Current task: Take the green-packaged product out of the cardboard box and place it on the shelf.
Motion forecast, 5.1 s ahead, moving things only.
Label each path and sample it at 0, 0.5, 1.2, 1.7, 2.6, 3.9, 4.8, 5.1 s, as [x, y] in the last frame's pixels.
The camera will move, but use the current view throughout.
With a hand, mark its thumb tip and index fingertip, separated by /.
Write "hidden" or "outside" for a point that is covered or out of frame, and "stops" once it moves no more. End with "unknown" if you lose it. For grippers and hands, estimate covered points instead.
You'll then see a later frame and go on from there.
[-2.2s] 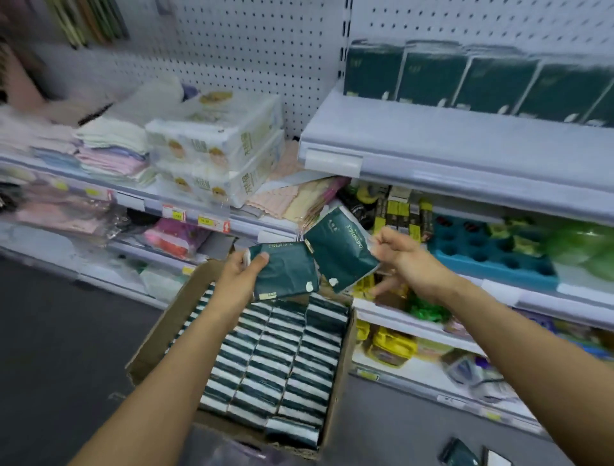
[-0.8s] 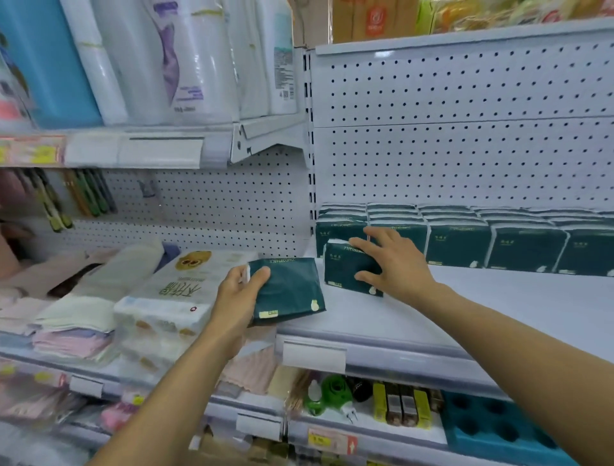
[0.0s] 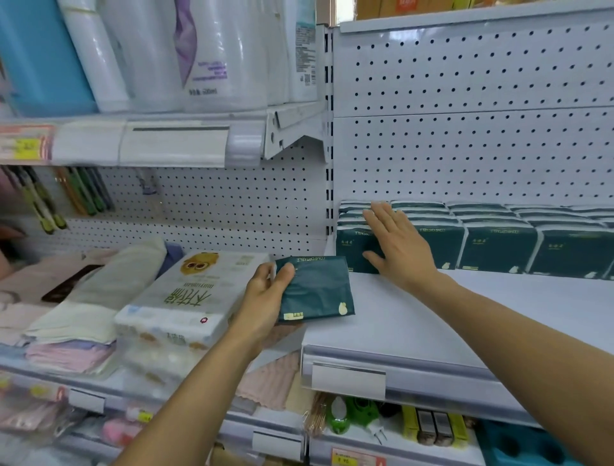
green tissue pack: [315, 287] [393, 287] [426, 256] stops
left hand: [290, 264]/[289, 260] [358, 252]/[370, 259] [366, 266]/[368, 217] [365, 265]/[368, 219] outside/[296, 407] outside outside outside
right hand: [366, 247]/[367, 209] [402, 291]/[397, 248] [433, 274]/[432, 231] [431, 268]/[429, 227] outside/[379, 427] outside outside outside

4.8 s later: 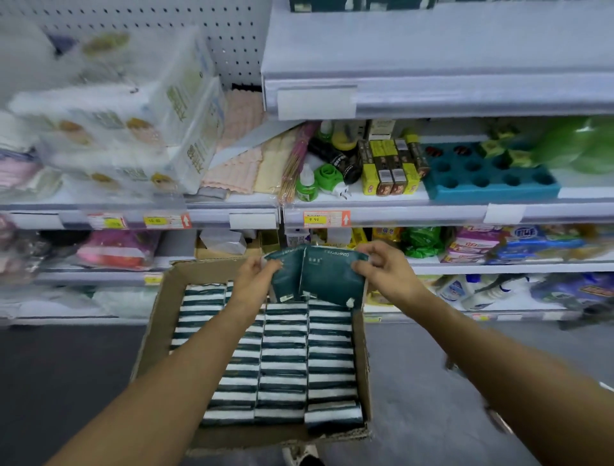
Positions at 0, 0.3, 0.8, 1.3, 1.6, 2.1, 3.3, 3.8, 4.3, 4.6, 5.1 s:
green tissue pack: [334, 276] [356, 230] outside outside outside outside outside stops
green tissue pack: [285, 274] [276, 236] [271, 67] outside outside outside outside outside stops
left hand: [280, 261]/[274, 268] [246, 206]/[248, 197] outside outside outside outside outside outside outside [494, 67]/outside [322, 334]/[301, 279]
right hand: [352, 263]/[353, 252] [388, 200]/[377, 186] outside outside outside outside outside outside outside [563, 53]/outside [392, 321]/[381, 291]

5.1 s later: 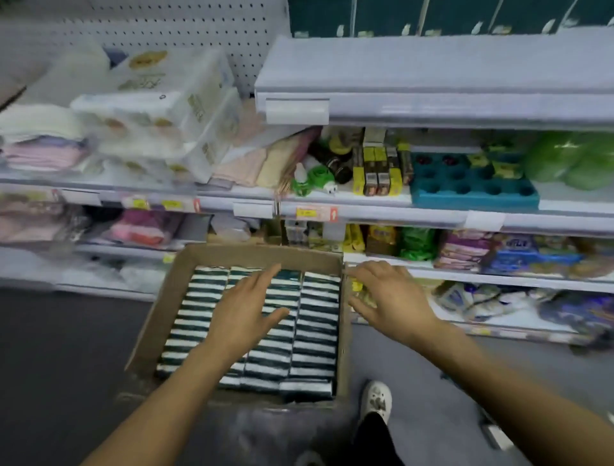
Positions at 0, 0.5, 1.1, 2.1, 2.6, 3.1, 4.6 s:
green tissue pack: hidden hidden [306, 368] [318, 303] [389, 236] outside outside
green tissue pack: hidden hidden hidden [254, 334] [313, 262] [545, 125] outside
left hand: [289, 305]/[278, 258] [264, 365]/[261, 342] [260, 369]/[266, 365] [242, 323]/[237, 331] [304, 242]/[309, 240] [517, 114]/[483, 95] outside
right hand: [348, 299]/[345, 275] [315, 383]/[325, 376] [319, 345]/[321, 352] [318, 305]/[327, 293] [384, 250]/[404, 213] outside outside

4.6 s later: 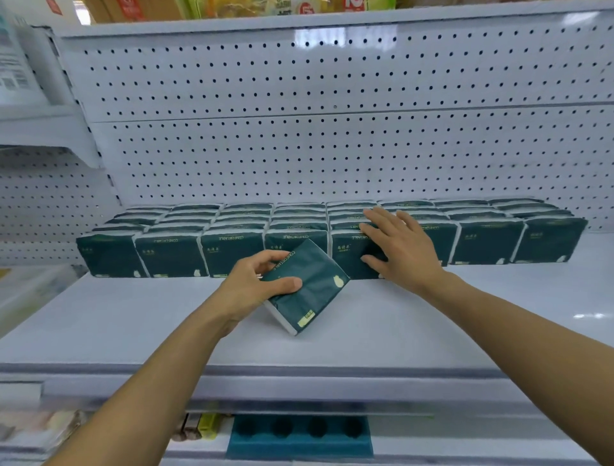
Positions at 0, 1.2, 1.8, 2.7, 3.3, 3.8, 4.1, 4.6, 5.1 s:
green tissue pack: [306, 285] [436, 258] [427, 254] stops
left hand: [302, 279]/[296, 256] [363, 266]/[373, 213] [366, 264]/[372, 210] outside/[186, 465] outside outside outside outside outside
right hand: [365, 257]/[365, 227] [448, 258]/[453, 234] [439, 253]/[446, 228] outside/[284, 443] outside outside outside outside outside

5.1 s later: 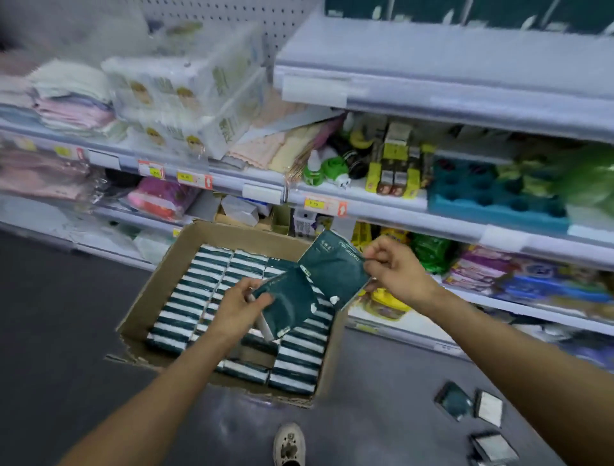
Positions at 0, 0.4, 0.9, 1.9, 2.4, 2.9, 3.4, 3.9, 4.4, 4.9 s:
green tissue pack: [335, 268] [590, 224] outside outside outside stops
green tissue pack: [286, 303] [490, 258] outside outside outside outside outside outside outside outside
left hand: [271, 296]/[269, 291] [484, 237]/[459, 227] outside outside outside outside outside outside outside outside
right hand: [369, 264]/[367, 260] [602, 231]/[612, 198] outside outside outside outside outside outside outside outside

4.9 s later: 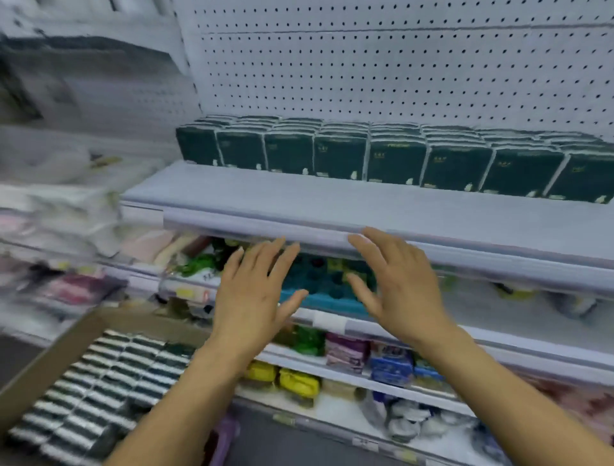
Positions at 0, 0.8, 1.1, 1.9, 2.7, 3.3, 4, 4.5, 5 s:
green tissue pack: hidden [129, 401] [129, 401] [134, 373] [86, 233] [172, 163] [191, 151] [162, 137] [162, 137]
green tissue pack: hidden [117, 429] [117, 429] [107, 402] [35, 252] [122, 172] [122, 161] [151, 166] [234, 160]
left hand: [303, 287]/[290, 248] [81, 407]/[93, 380] [102, 429]/[117, 401] [95, 407]/[96, 396] [25, 235]/[31, 233] [108, 156]/[114, 156] [112, 148]/[117, 145] [141, 148]/[143, 135] [193, 162]/[187, 120]
right hand: [354, 272]/[356, 238] [139, 389]/[147, 375] [141, 402]/[148, 393] [144, 382]/[154, 374] [120, 219]/[106, 204] [182, 170]/[183, 145] [206, 157]/[204, 137] [160, 171]/[158, 143] [245, 164]/[238, 138]

